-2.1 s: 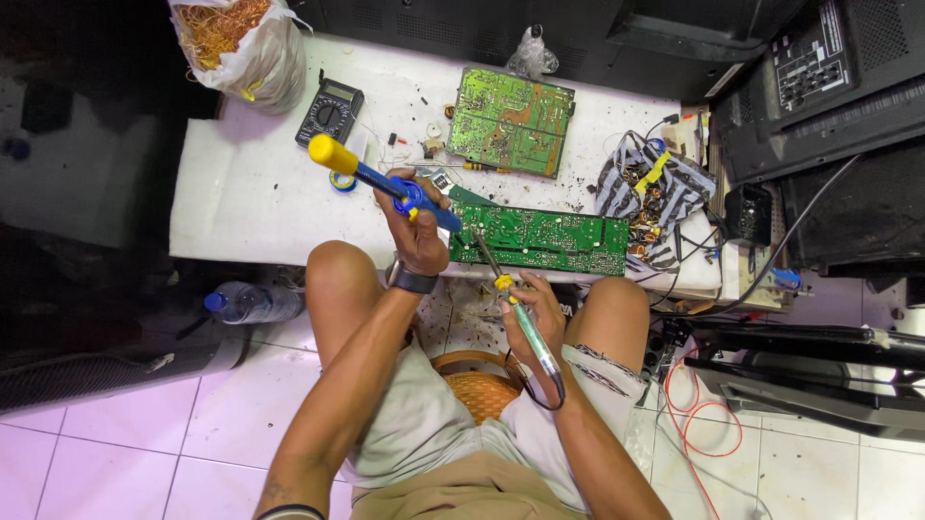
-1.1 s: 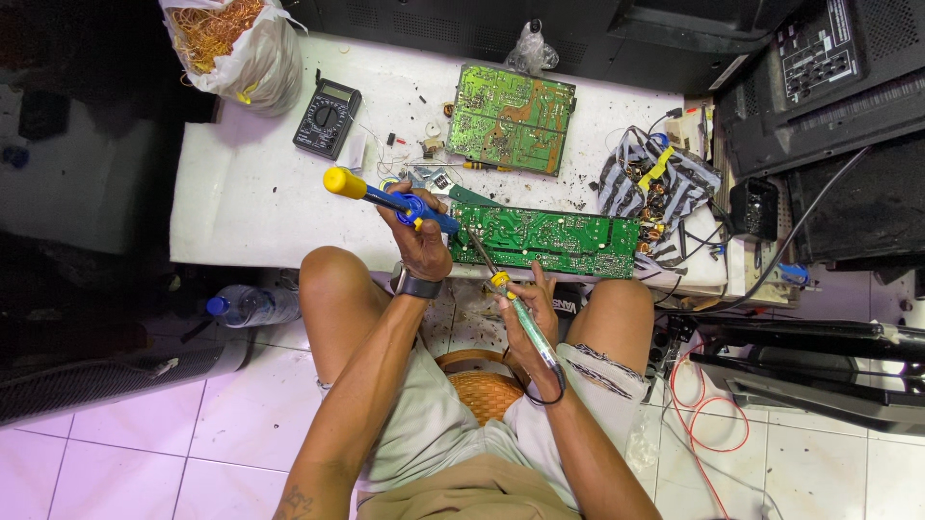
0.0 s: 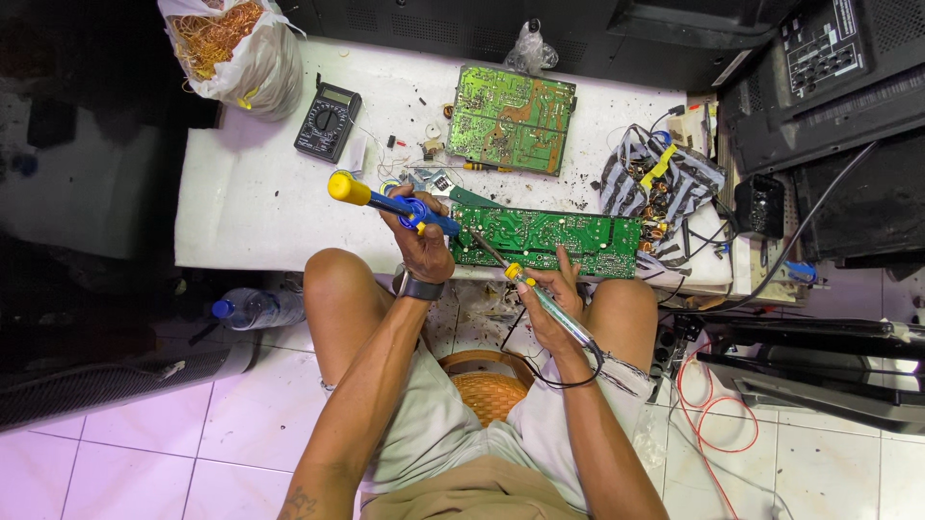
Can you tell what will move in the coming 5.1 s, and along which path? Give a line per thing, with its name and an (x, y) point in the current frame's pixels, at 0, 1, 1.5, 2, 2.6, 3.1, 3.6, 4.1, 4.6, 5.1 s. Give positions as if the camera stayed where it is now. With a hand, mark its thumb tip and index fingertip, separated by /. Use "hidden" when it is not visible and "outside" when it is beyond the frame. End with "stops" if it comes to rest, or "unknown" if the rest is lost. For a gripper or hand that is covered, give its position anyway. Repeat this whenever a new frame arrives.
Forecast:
blue and yellow desoldering pump: (406, 209) (407, 211) (407, 210) (409, 209) (433, 218) (392, 250) (456, 370) (459, 432) (472, 442) (508, 363)
soldering iron with yellow collar: (530, 285) (531, 286) (529, 285) (529, 285) (531, 291) (562, 293) (613, 366) (574, 414) (554, 416) (663, 363)
left hand: (433, 228)/(412, 188) (433, 229)/(413, 189) (431, 228)/(411, 188) (436, 226)/(413, 184) (461, 238)/(442, 199) (420, 274)/(399, 217) (449, 354)/(452, 352) (470, 420)/(473, 414) (522, 440)/(518, 434) (513, 353)/(517, 350)
right hand: (518, 283)/(526, 272) (519, 285)/(525, 274) (519, 285)/(525, 276) (519, 284)/(525, 274) (520, 287)/(524, 282) (556, 293)/(560, 285) (618, 380)/(610, 350) (575, 425)/(562, 397) (553, 435)/(543, 404) (668, 386)/(665, 342)

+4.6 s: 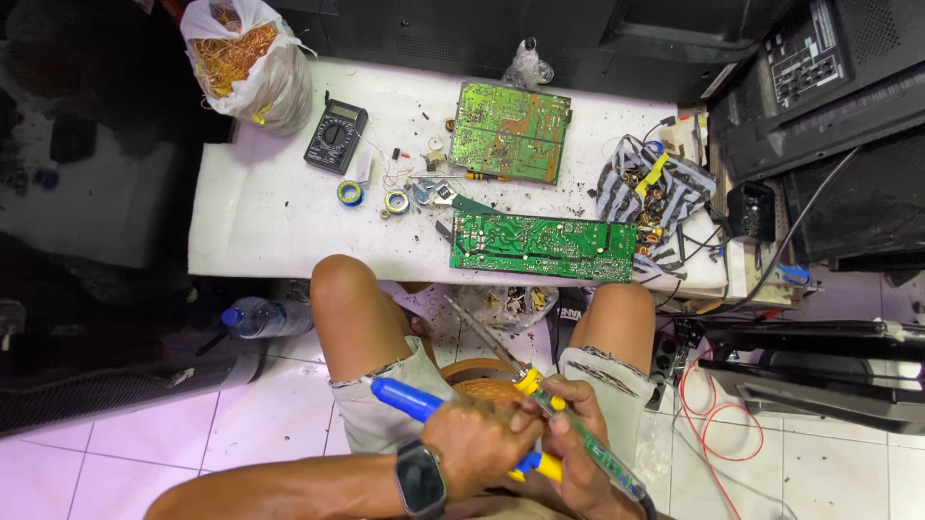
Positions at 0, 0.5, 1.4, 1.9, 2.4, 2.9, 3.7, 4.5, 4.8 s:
blue and yellow desoldering pump: (477, 433) (511, 356) (416, 224) (414, 219) (420, 219) stops
soldering iron with yellow collar: (556, 404) (658, 349) (534, 296) (531, 296) (527, 295) (525, 294) (515, 300) (509, 304) (508, 306)
left hand: (525, 431)/(522, 425) (517, 347)/(520, 344) (439, 226)/(423, 223) (440, 228)/(425, 224) (453, 228)/(437, 222) stops
right hand: (555, 422)/(546, 393) (663, 370)/(661, 330) (528, 297)/(529, 283) (524, 298)/(525, 283) (521, 297)/(521, 281) (520, 298)/(519, 281) (509, 308)/(506, 291) (502, 313)/(500, 301) (504, 316)/(497, 303)

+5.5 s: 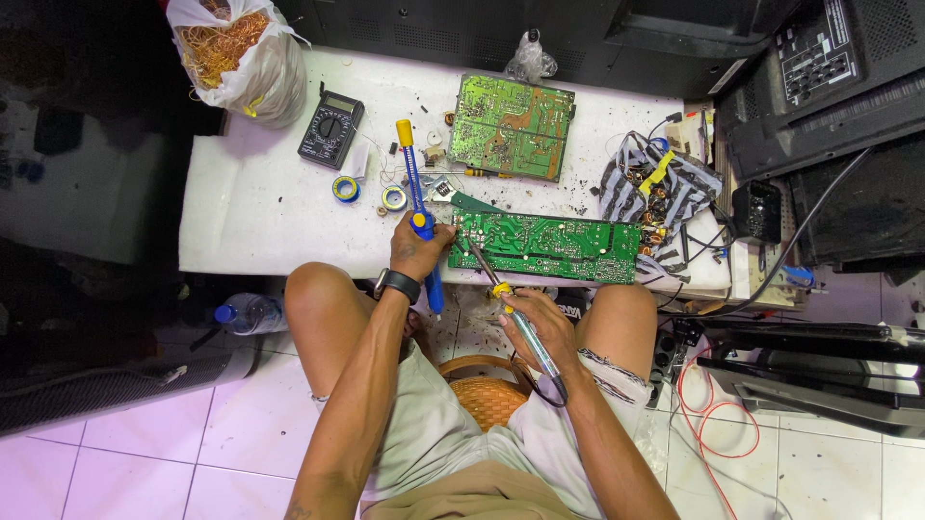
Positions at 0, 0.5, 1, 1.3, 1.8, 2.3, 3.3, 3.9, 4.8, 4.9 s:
blue and yellow desoldering pump: (421, 221) (422, 221) (420, 220) (416, 218) (422, 221) (427, 222) (426, 222) (429, 225) (389, 215) (391, 216)
left hand: (454, 229)/(436, 223) (457, 228)/(439, 222) (458, 229)/(440, 222) (451, 230)/(435, 218) (455, 233)/(438, 224) (458, 234)/(439, 226) (456, 234)/(437, 227) (460, 233)/(440, 228) (413, 204)/(399, 211) (414, 204)/(398, 212)

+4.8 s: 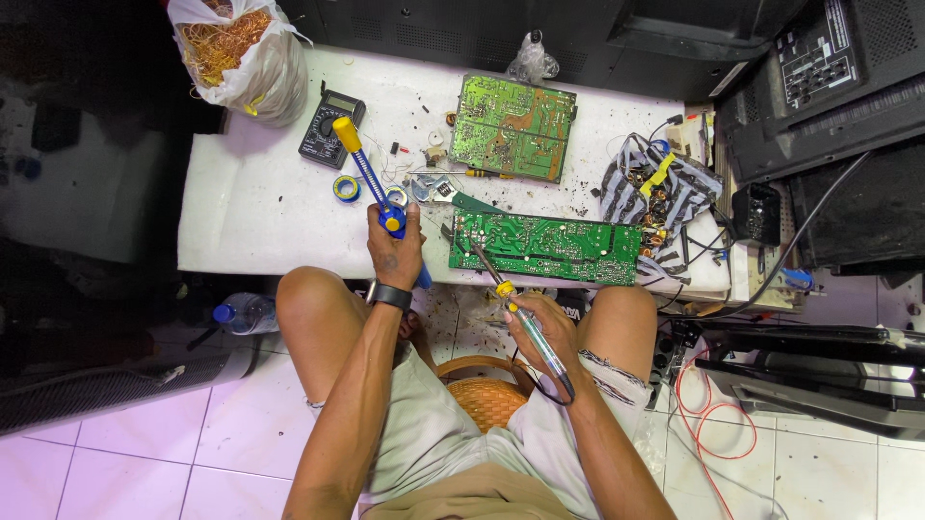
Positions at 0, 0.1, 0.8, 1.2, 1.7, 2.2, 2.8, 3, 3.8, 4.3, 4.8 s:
blue and yellow desoldering pump: (390, 215) (392, 216) (419, 277) (469, 383) (469, 425) (428, 249) (379, 218) (386, 217) stops
soldering iron with yellow collar: (516, 306) (515, 307) (533, 309) (613, 374) (568, 415) (664, 333) (501, 314) stops
left hand: (415, 204)/(401, 211) (416, 204)/(400, 212) (439, 270)/(424, 262) (474, 360)/(463, 363) (502, 421)/(504, 419) (451, 264)/(434, 230) (398, 232)/(383, 198) (404, 228)/(387, 196) (407, 229)/(390, 199) stops
right hand: (508, 315)/(512, 300) (509, 315)/(511, 300) (525, 318)/(530, 301) (605, 387)/(623, 362) (567, 438)/(573, 414) (654, 344)/(675, 325) (492, 326)/(495, 312) stops

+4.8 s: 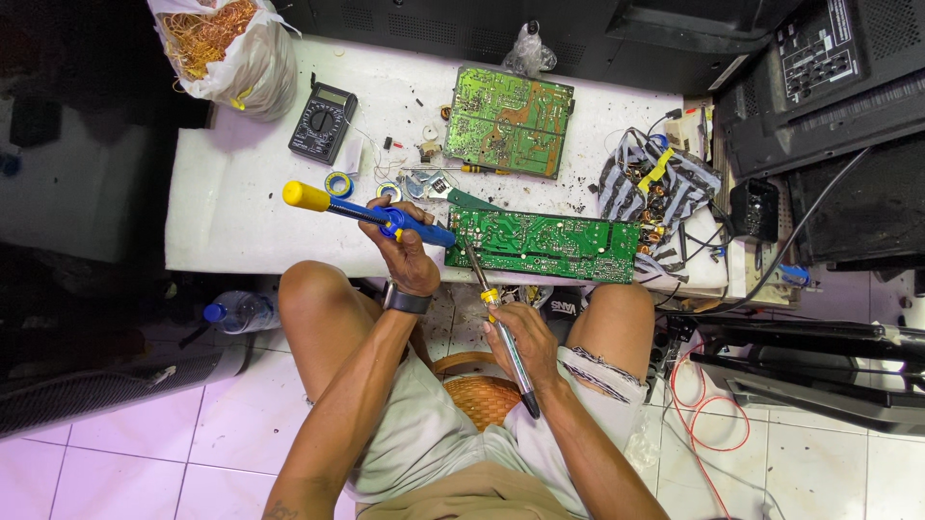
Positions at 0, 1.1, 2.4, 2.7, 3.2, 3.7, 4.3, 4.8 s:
blue and yellow desoldering pump: (386, 220) (388, 220) (442, 239) (409, 240) (471, 315) (484, 345) (500, 358) (503, 345)
soldering iron with yellow collar: (497, 316) (497, 314) (502, 317) (513, 325) (607, 328) (583, 351) (545, 334) (547, 310)
left hand: (407, 230)/(385, 198) (409, 231)/(389, 200) (471, 251)/(451, 212) (437, 260)/(416, 209) (484, 321)/(476, 306) (484, 331)/(484, 328) (518, 368)/(529, 347) (529, 363)/(519, 360)
right hand: (489, 326)/(490, 312) (489, 325)/(491, 311) (494, 326)/(495, 313) (505, 334)/(509, 322) (597, 332)/(614, 319) (579, 363)/(586, 347) (540, 349)/(547, 325) (541, 319)/(549, 301)

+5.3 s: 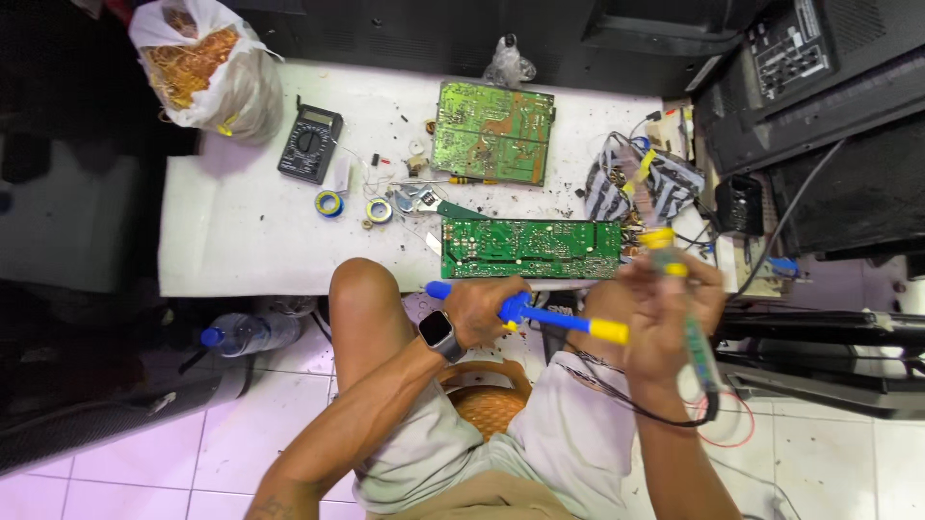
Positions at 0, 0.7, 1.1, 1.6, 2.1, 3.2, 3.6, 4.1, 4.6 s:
blue and yellow desoldering pump: (516, 309) (412, 242) (400, 236) (408, 233) (412, 242) (425, 240) stops
soldering iron with yellow collar: (672, 269) (530, 324) (533, 321) (534, 322) (520, 326) (509, 320) (507, 322) stops
left hand: (524, 317)/(525, 291) (425, 250)/(417, 241) (416, 241)/(396, 222) (424, 242)/(409, 226) (432, 244)/(427, 235) (443, 241)/(436, 234) stops
right hand: (675, 280)/(683, 260) (525, 333)/(528, 319) (529, 331)/(532, 318) (528, 331)/(531, 318) (511, 333)/(515, 320) (503, 330)/(503, 316) (500, 332)/(499, 320) stops

